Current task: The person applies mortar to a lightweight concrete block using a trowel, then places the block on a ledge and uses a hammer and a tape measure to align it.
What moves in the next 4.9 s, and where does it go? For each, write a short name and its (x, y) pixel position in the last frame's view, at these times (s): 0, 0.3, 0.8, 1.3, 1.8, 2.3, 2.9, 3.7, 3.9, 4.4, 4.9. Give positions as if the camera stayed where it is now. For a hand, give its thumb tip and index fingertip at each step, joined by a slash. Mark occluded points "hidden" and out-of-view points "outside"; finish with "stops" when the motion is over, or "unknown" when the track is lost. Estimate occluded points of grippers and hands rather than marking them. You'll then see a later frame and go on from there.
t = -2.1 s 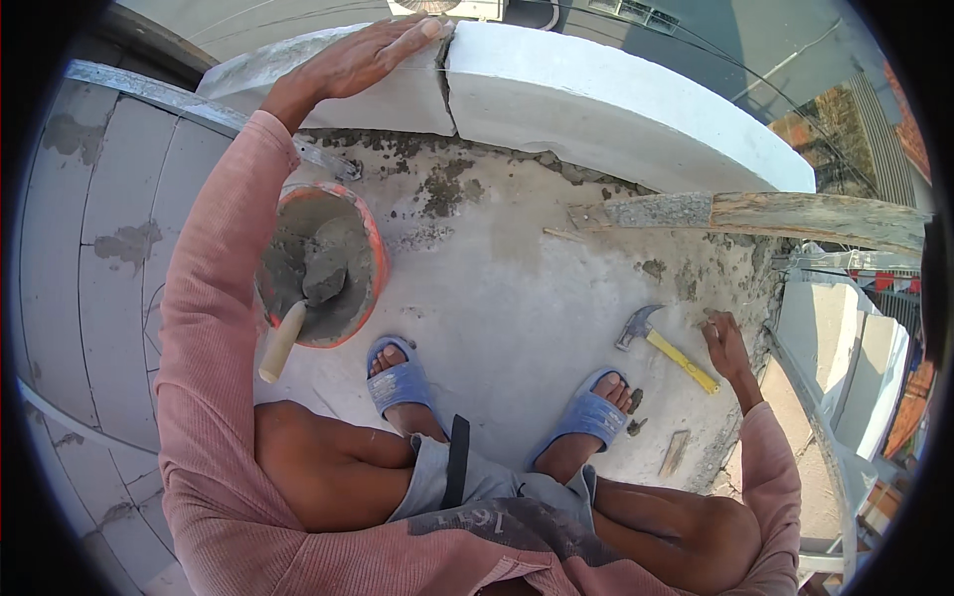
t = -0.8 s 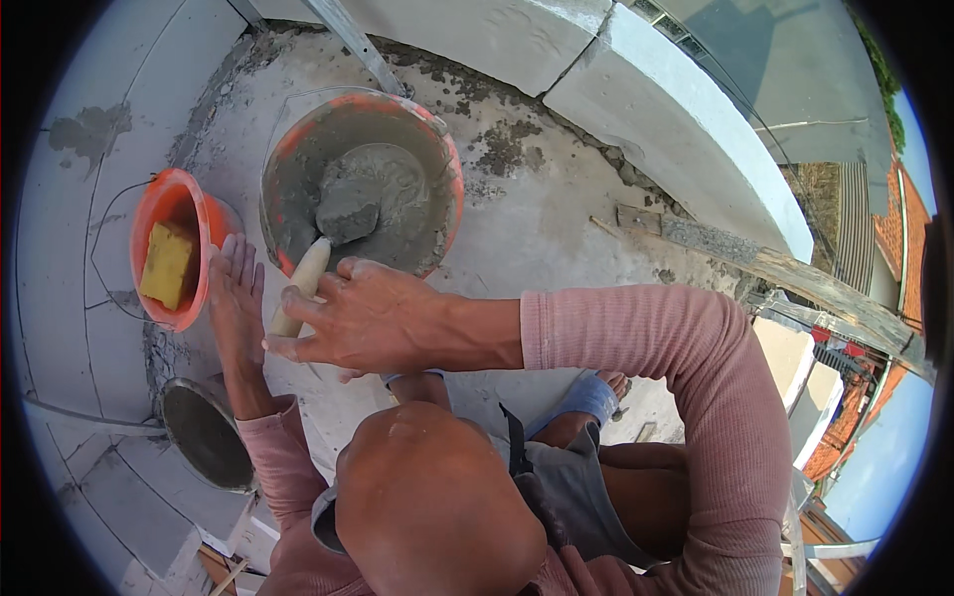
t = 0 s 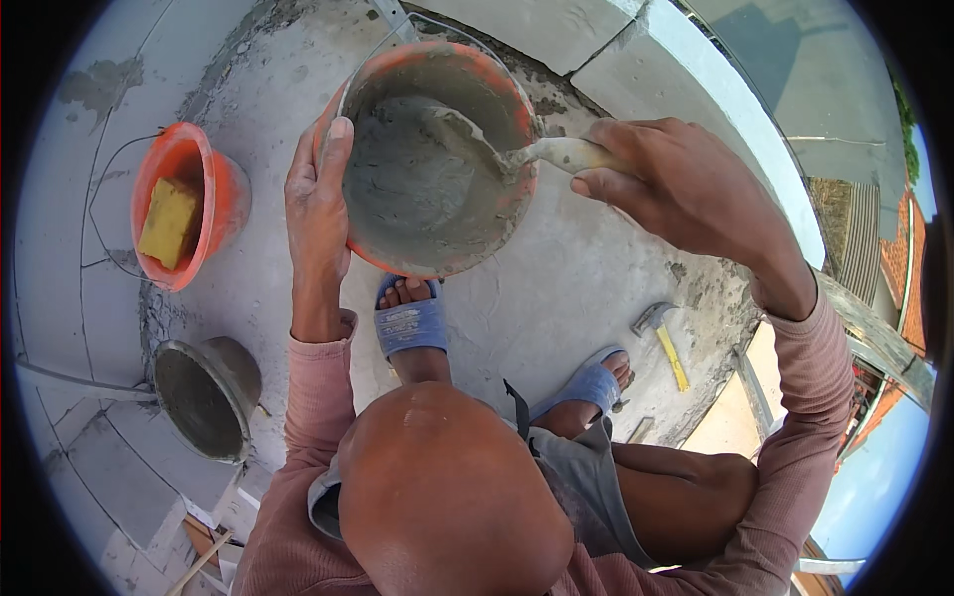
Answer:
orange mortar bucket: (432, 161) (444, 144) (427, 148) (436, 145) (466, 156) (486, 145) (438, 146) (431, 149) stops
trowel with wooden handle: (507, 155) (565, 221) (631, 273) (587, 275) (625, 217) (575, 231) (751, 105) (763, 112) (731, 102) (761, 119) (737, 104)
left hand: (341, 115)/(349, 94) (345, 97)/(353, 82) (326, 107)/(334, 97) (350, 91)/(348, 80) (414, 83)/(407, 67) (450, 84)/(447, 74) (343, 96)/(356, 79) (331, 109)/(342, 93) stops
right hand: (591, 179)/(610, 156) (617, 259)/(609, 283) (665, 315)/(660, 294) (632, 320)/(640, 279) (693, 256)/(688, 213) (619, 268)/(625, 230) (793, 143)/(774, 145) (811, 118)/(794, 147) (782, 100)/(768, 136) (807, 123)/(803, 152) (775, 113)/(777, 151)

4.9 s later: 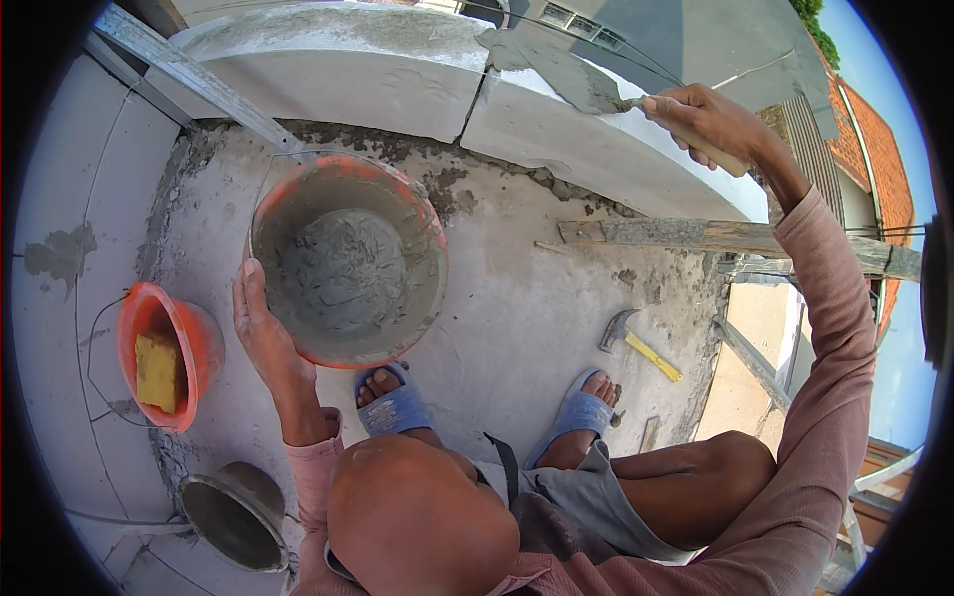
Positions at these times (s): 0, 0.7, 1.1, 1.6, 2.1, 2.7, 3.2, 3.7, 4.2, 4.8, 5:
orange mortar bucket: (347, 262) (339, 257) (334, 259) (438, 290) (483, 304) (441, 298) (345, 314) (342, 318) (352, 306) (377, 290) (379, 291)
trowel with wooden handle: (614, 100) (692, 124) (648, 299) (617, 281) (551, 279) (546, 288) (547, 189) (555, 188) (547, 177) (576, 201) (501, 261)
left hand: (249, 262)/(259, 242) (273, 260)/(257, 234) (277, 281)/(259, 241) (376, 283)/(362, 239) (400, 257)/(418, 226) (353, 273)/(359, 243) (254, 341)/(254, 314) (250, 343)/(256, 325) (254, 324)/(254, 301) (291, 272)/(285, 244) (300, 267)/(298, 239)
right hand: (646, 95)/(666, 128) (722, 138)/(707, 149) (683, 295)/(664, 325) (662, 322)/(658, 313) (610, 291)/(609, 270) (586, 327)/(585, 294) (566, 232)/(573, 215) (566, 220)/(570, 227) (559, 209)/(571, 210) (597, 243)/(602, 240) (562, 289)/(560, 250)

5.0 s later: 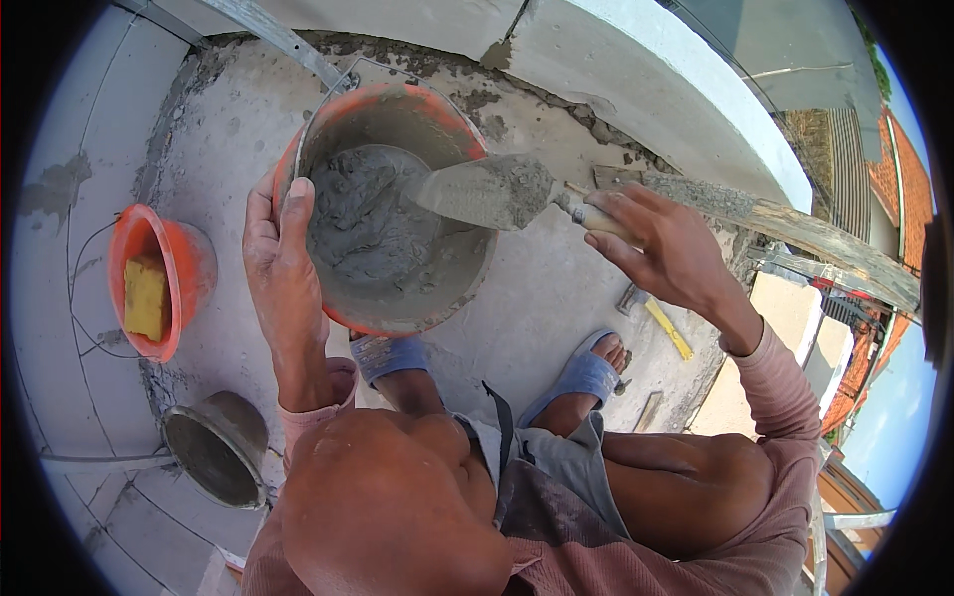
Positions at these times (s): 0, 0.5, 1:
trowel with wooden handle: (534, 194) (486, 235) (591, 147)
left hand: (296, 175)/(299, 146) (304, 167)/(309, 139) (275, 175)/(279, 146)
right hand: (598, 236)/(601, 193) (565, 259)/(558, 222) (615, 218)/(620, 182)

